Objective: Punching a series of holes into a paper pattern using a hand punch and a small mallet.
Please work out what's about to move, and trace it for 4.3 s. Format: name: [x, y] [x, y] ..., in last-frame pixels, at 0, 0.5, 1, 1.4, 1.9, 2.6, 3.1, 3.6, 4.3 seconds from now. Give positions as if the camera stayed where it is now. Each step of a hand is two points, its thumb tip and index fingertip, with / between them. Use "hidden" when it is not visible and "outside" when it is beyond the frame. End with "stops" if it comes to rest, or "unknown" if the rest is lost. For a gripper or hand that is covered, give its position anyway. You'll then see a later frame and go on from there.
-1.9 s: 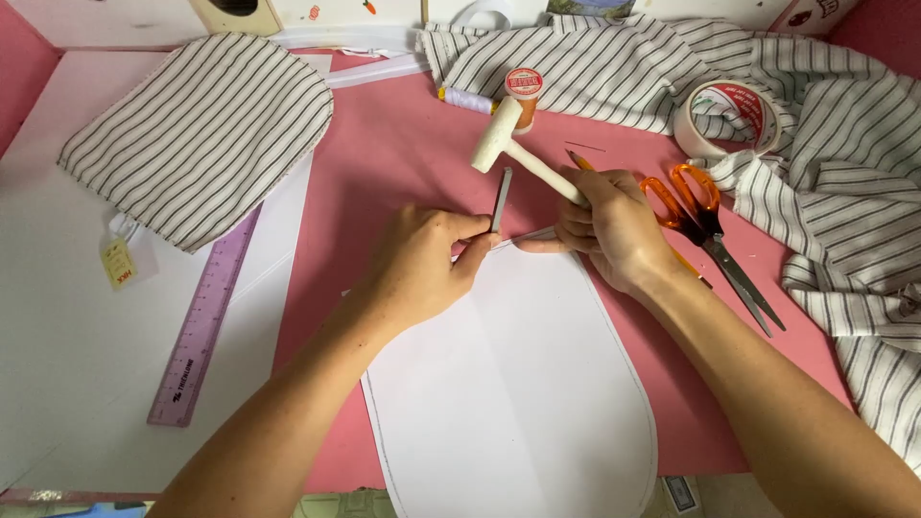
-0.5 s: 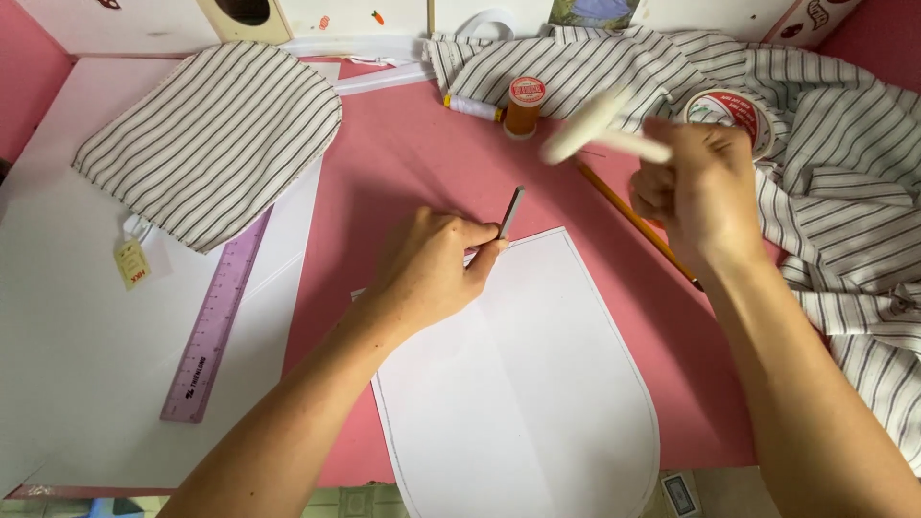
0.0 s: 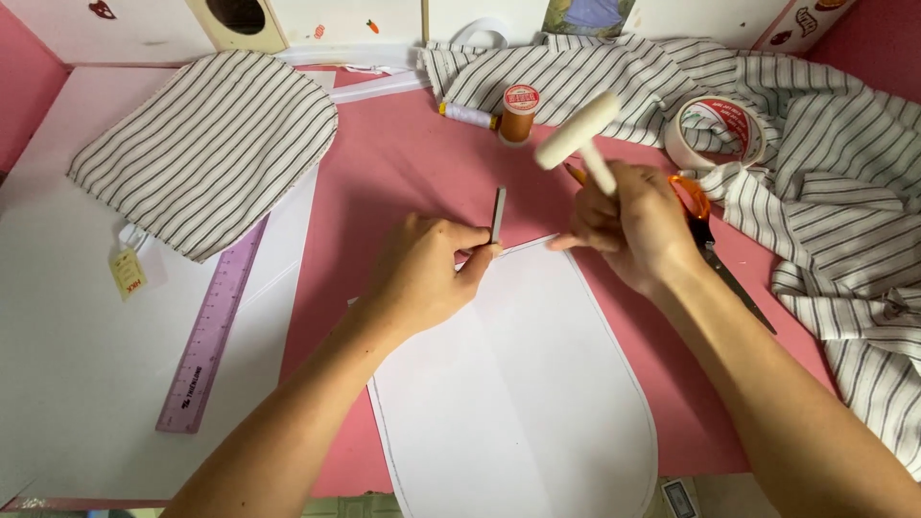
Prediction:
small white mallet: [587, 145] [532, 184] [571, 153] [617, 144] [561, 161] [520, 178] [519, 179] [524, 207] [584, 166]
metal hand punch: [498, 217] [493, 219] [497, 215] [501, 221] [503, 218] [490, 216] [492, 217] [487, 240] [499, 221]
left hand: [485, 246]/[484, 270] [482, 241]/[480, 263] [481, 247]/[486, 260] [483, 250]/[453, 275] [487, 248]/[465, 274] [474, 243]/[473, 266] [477, 246]/[484, 258] [479, 250]/[488, 254] [485, 247]/[442, 272]
right hand: [586, 167]/[615, 213] [554, 183]/[590, 222] [573, 172]/[603, 212] [643, 124]/[693, 181] [629, 132]/[662, 191] [556, 170]/[590, 220] [556, 168]/[591, 221] [592, 149]/[635, 220] [615, 138]/[659, 193]

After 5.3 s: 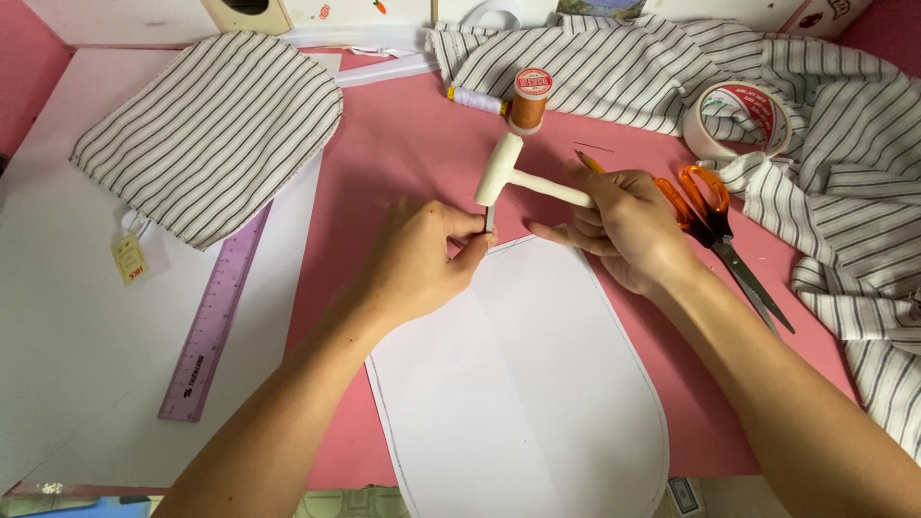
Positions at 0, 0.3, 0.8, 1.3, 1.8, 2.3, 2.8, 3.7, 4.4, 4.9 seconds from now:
small white mallet: [522, 178] [524, 178] [525, 177] [523, 177] [560, 170] [583, 124] [530, 171] [532, 193] [614, 91] [511, 179]
left hand: [481, 235]/[483, 254] [479, 238]/[475, 262] [475, 234]/[472, 258] [477, 240]/[481, 256] [488, 241]/[441, 261] [473, 242]/[474, 267] [470, 235]/[462, 265] [473, 243]/[476, 261] [473, 241]/[478, 259] [470, 233]/[468, 254]
right hand: [566, 164]/[606, 222] [565, 162]/[604, 220] [567, 165]/[602, 220] [565, 161]/[601, 220] [634, 122]/[669, 193] [607, 123]/[633, 197] [566, 157]/[606, 216] [611, 134]/[636, 212] [647, 101]/[667, 188] [556, 163]/[593, 226]

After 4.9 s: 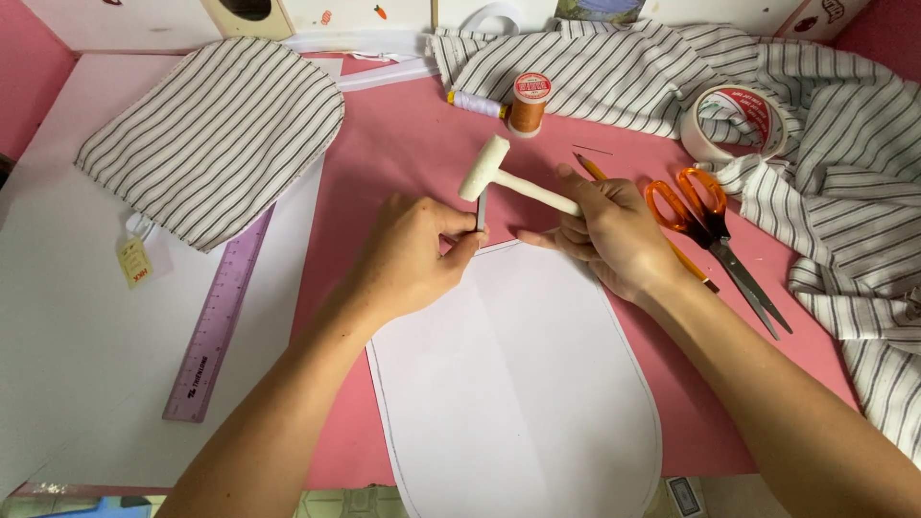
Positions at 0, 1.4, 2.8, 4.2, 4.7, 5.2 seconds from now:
small white mallet: [509, 180] [509, 179] [508, 179] [565, 138] [524, 170] [627, 93]
right hand: [553, 164]/[591, 226] [551, 165]/[591, 226] [552, 163]/[592, 226] [585, 137]/[627, 206] [564, 158]/[603, 219] [610, 123]/[643, 200]

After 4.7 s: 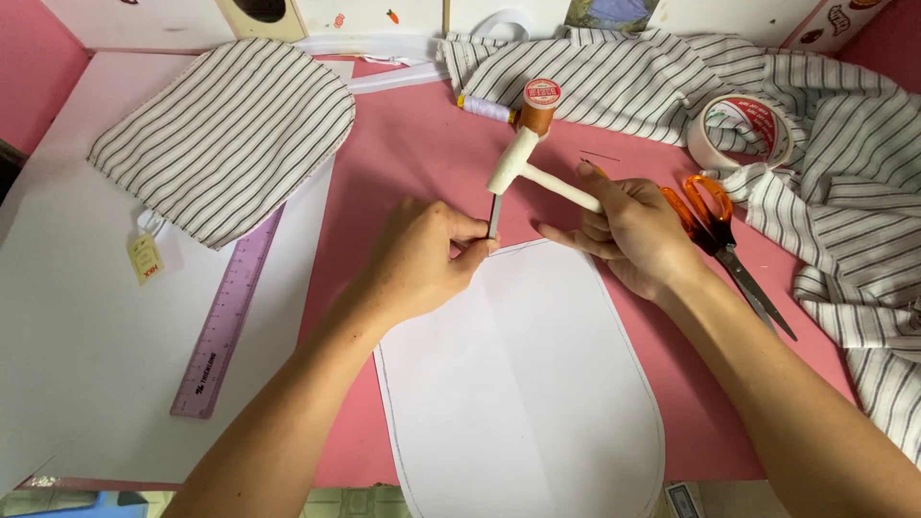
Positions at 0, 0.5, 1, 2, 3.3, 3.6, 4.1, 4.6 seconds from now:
small white mallet: [535, 174] [639, 101] [560, 183] [526, 179] [566, 170] [752, 69] [563, 175] [541, 172]
metal hand punch: [495, 213] [500, 214] [501, 225] [503, 209] [509, 215] [509, 219] [510, 221] [492, 194]
left hand: [479, 246]/[480, 257] [480, 246]/[478, 267] [484, 248]/[465, 275] [488, 242]/[492, 257] [499, 245]/[458, 266] [497, 245]/[459, 269] [499, 245]/[475, 270] [484, 240]/[491, 250]
right hand: [574, 163]/[613, 224] [620, 130]/[652, 206] [635, 133]/[670, 217] [570, 154]/[599, 229] [650, 119]/[664, 205] [699, 100]/[715, 178] [638, 129]/[661, 219] [580, 156]/[618, 222]

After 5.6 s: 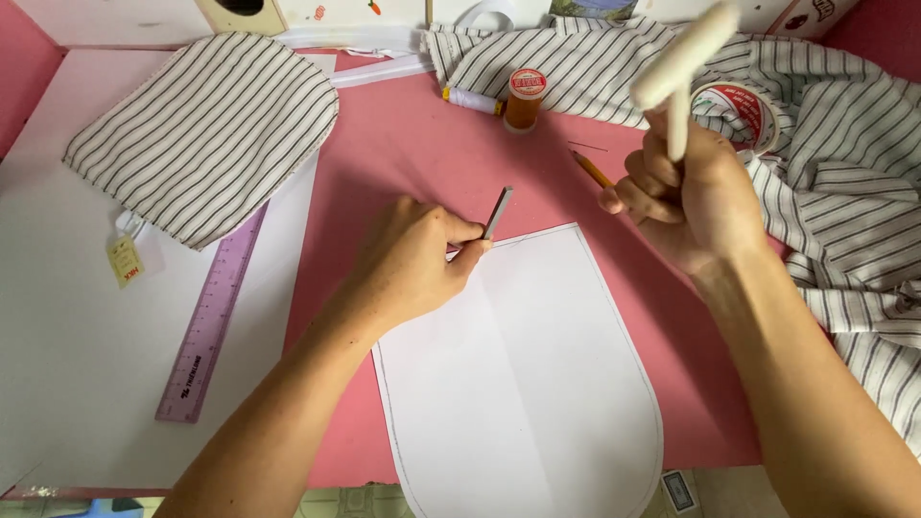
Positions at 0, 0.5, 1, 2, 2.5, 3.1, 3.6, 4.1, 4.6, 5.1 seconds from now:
small white mallet: [681, 85] [523, 178] [519, 177] [520, 174] [521, 173] [520, 174] [661, 93] [600, 105] [506, 176] [510, 177]
metal hand punch: [497, 214] [479, 193] [482, 213] [482, 213] [483, 212] [482, 214] [490, 214] [489, 209] [475, 197] [492, 209]
left hand: [477, 241]/[439, 265] [465, 234]/[469, 257] [468, 237]/[474, 247] [469, 239]/[477, 247] [470, 240]/[478, 239] [469, 237]/[480, 241] [474, 241]/[428, 259] [481, 239]/[438, 259] [477, 234]/[475, 256] [479, 243]/[484, 249]
right hand: [656, 108]/[680, 172] [563, 154]/[600, 219] [566, 153]/[598, 217] [565, 147]/[598, 214] [563, 150]/[596, 216] [563, 149]/[592, 215] [680, 89]/[692, 180] [642, 124]/[620, 128] [562, 151]/[586, 222] [561, 151]/[587, 220]

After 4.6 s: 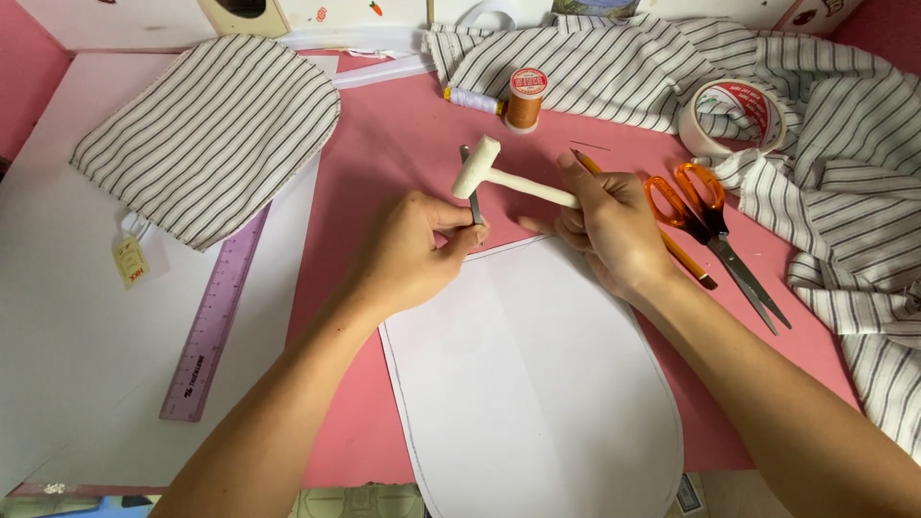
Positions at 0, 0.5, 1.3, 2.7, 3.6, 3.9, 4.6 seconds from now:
small white mallet: [504, 178] [507, 179] [541, 172] [527, 159] [607, 118] [590, 138] [525, 173]
metal hand punch: [473, 199] [491, 211] [497, 218] [483, 207] [494, 220] [493, 219] [477, 208]
left hand: [475, 236]/[474, 258] [478, 245]/[483, 250] [477, 247]/[477, 266] [471, 245]/[479, 248] [477, 245]/[428, 264] [470, 249]/[469, 268] [467, 244]/[463, 262]
right hand: [560, 153]/[584, 224] [559, 153]/[585, 222] [622, 119]/[641, 202] [569, 141]/[597, 214] [639, 111]/[674, 196] [607, 128]/[642, 207] [567, 152]/[599, 218]

